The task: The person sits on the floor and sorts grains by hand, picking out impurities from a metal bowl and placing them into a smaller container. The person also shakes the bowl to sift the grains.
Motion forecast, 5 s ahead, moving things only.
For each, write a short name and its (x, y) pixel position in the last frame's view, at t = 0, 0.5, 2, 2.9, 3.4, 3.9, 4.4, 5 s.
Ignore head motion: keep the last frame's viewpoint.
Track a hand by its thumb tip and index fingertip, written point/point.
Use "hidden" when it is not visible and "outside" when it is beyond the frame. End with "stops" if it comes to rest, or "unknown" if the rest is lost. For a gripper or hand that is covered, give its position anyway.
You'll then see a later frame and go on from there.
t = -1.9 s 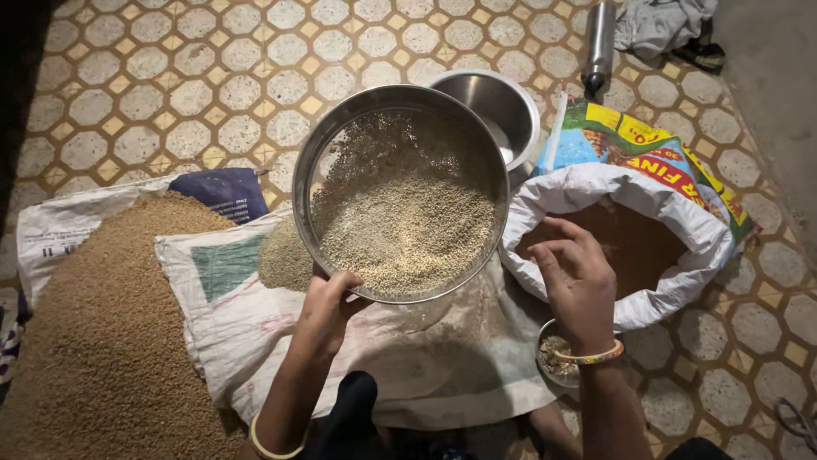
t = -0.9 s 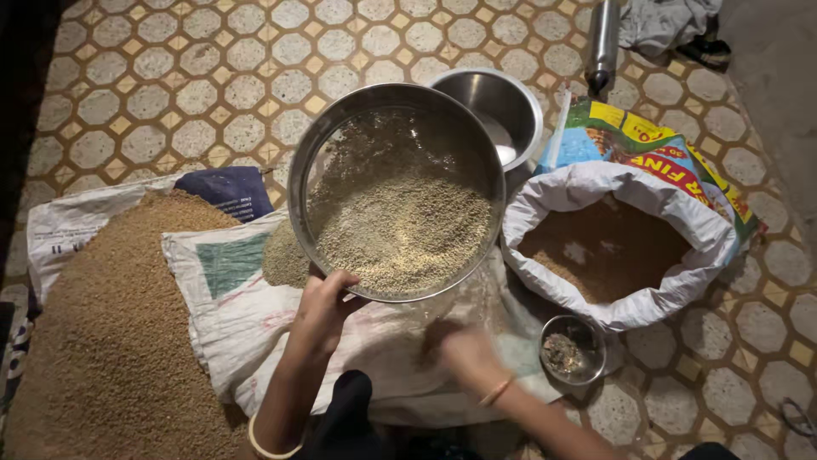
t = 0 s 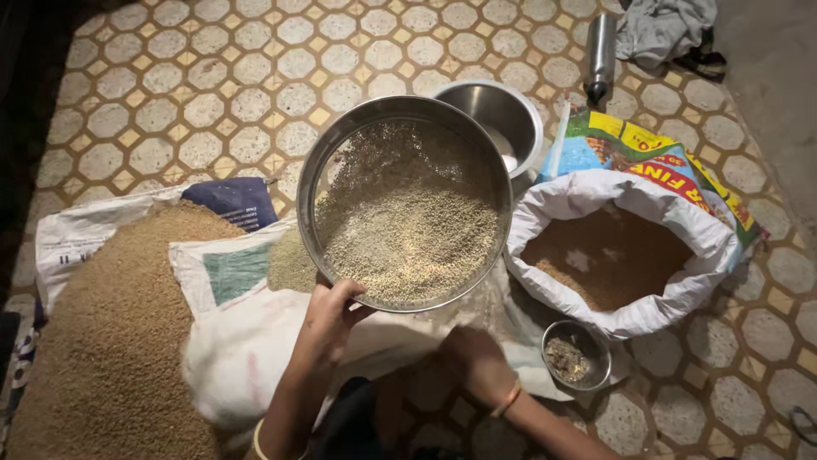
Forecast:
round metal sieve with grains: (403, 204) (409, 207) (397, 254) (463, 268) stops
white woven sack with green patch: (360, 321) (337, 293) stops
left hand: (358, 287)/(351, 265) (361, 286)/(354, 270) (348, 273)/(344, 263) (391, 294)/(388, 279) stops
right hand: (445, 359)/(446, 355) (468, 294)/(464, 297) (511, 268)/(480, 270) (526, 237)/(542, 219) (455, 273)/(465, 265) (500, 260)/(494, 254) (472, 284)/(479, 280) (481, 280)/(476, 276)

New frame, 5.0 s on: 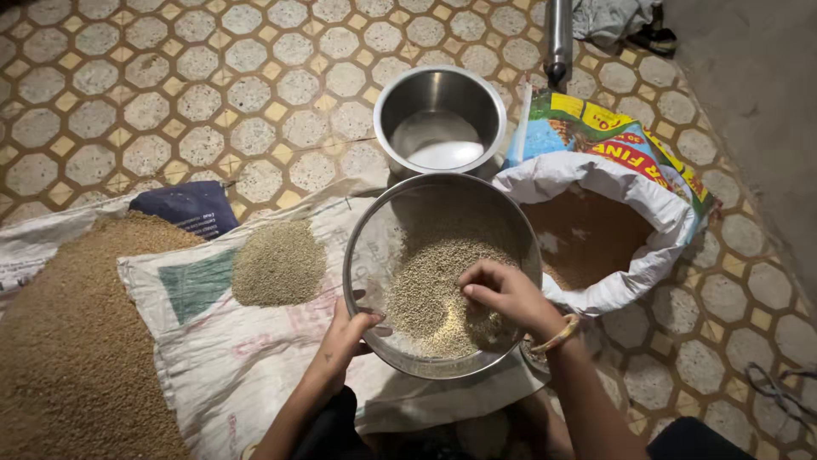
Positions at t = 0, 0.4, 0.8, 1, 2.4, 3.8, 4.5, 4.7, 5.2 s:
round metal sieve with grains: (442, 276) (442, 273) (435, 271) (435, 271) (440, 276) (428, 264) stops
left hand: (372, 317)/(364, 294) (372, 315)/(364, 293) (368, 314)/(356, 290) (368, 314)/(358, 290) (369, 317)/(362, 292) (362, 313)/(350, 286) stops
right hand: (467, 290)/(461, 285) (458, 305)/(462, 294) (493, 274)/(490, 270) (503, 265)/(494, 260) (478, 248)/(477, 240) (502, 313)/(498, 304) (473, 282)/(477, 275) (470, 277)/(476, 273) (464, 276)/(466, 268)

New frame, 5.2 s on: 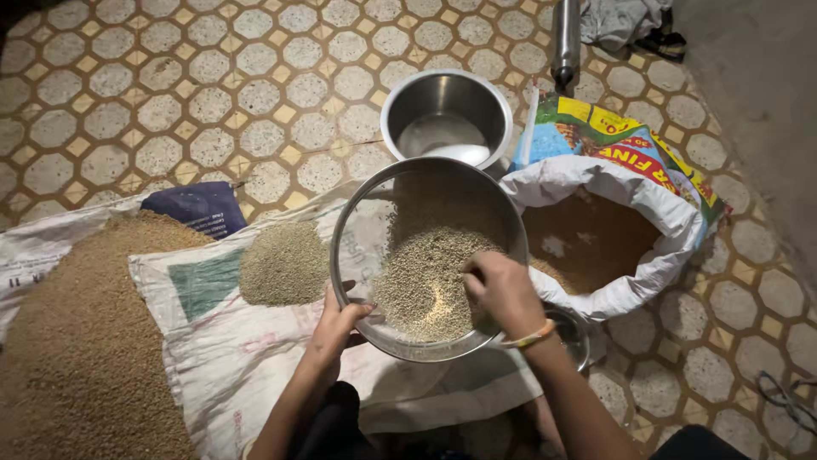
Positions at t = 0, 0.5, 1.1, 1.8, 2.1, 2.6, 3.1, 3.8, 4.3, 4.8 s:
round metal sieve with grains: (429, 259) (412, 245) (416, 248) (437, 257) stops
right hand: (466, 276)/(468, 268) (512, 315)/(508, 300) (485, 303)/(481, 293) (464, 236)/(456, 216) (494, 258)/(480, 244) (442, 295)/(444, 288) (430, 291)/(437, 290) (427, 313)/(434, 309) (431, 302)/(438, 294) (438, 293)/(441, 289)

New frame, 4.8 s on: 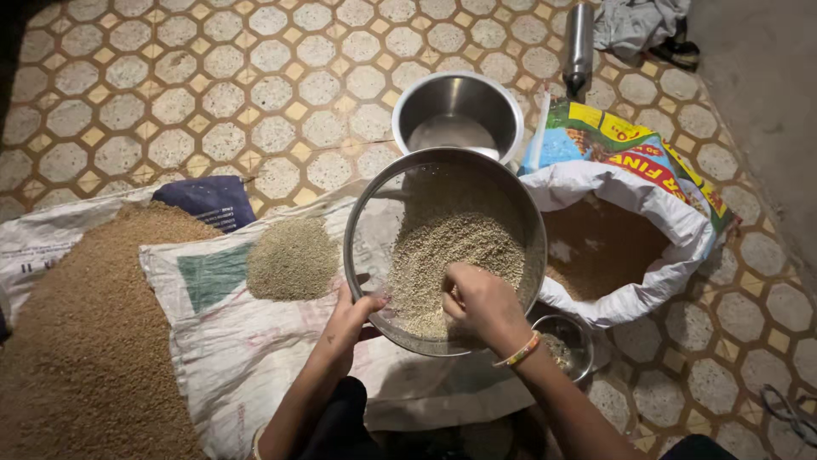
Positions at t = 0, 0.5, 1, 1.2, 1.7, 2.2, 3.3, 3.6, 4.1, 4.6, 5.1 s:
round metal sieve with grains: (446, 252) (449, 253) (436, 248) (432, 243) (441, 252) stops
right hand: (449, 293)/(452, 288) (428, 307)/(437, 300) (481, 296)/(489, 290) (508, 327)/(505, 314) (475, 263)/(499, 221) (461, 290)/(446, 281) (449, 276)/(458, 272) (463, 266)/(469, 263) (465, 280)/(457, 274) (444, 290)/(450, 284) (491, 252)/(486, 244)

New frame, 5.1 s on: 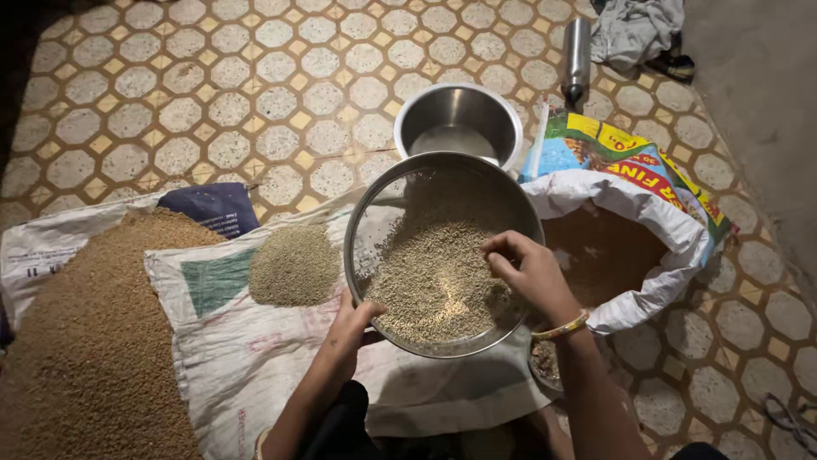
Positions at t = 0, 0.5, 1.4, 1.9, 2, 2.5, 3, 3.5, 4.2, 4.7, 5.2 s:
round metal sieve with grains: (444, 254) (445, 256) (445, 256) (445, 256) (447, 258) (443, 255) (445, 258) (445, 258) (442, 256) (450, 263) (457, 271)
left hand: (378, 306)/(369, 279) (379, 308)/(371, 282) (380, 308)/(371, 279) (379, 307)/(373, 281) (381, 308)/(372, 279) (376, 306)/(371, 282) (381, 308)/(371, 283) (378, 307)/(373, 281) (378, 310)/(366, 280) (382, 312)/(376, 283) (387, 316)/(382, 291)
right hand: (492, 257)/(487, 249) (469, 265)/(473, 258) (467, 268)/(477, 263) (471, 251)/(480, 247) (464, 250)/(474, 246) (492, 265)/(500, 257) (497, 267)/(500, 258) (472, 255)/(480, 251) (490, 317)/(487, 309) (486, 233)/(484, 210) (417, 274)/(422, 239)

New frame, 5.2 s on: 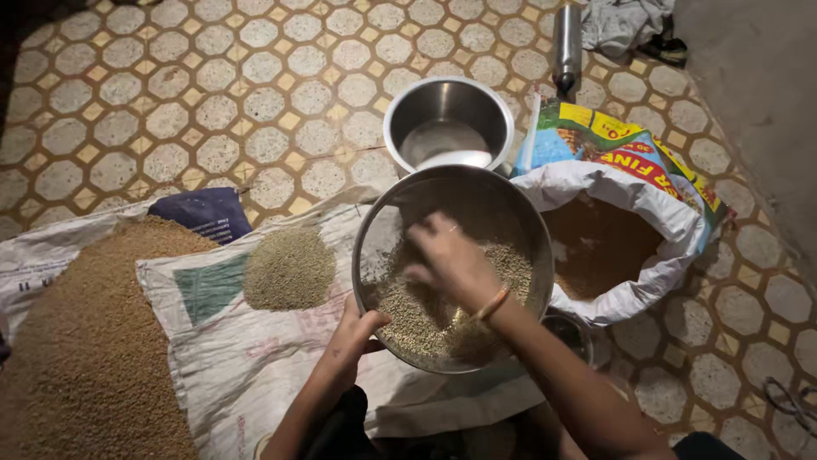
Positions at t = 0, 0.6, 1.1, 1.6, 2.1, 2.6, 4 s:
right hand: (411, 273)/(415, 237) (481, 284)/(467, 265) (474, 276)/(471, 262) (444, 260)/(451, 252) (441, 259)/(450, 255) (472, 279)/(476, 275) (519, 267)/(514, 254)

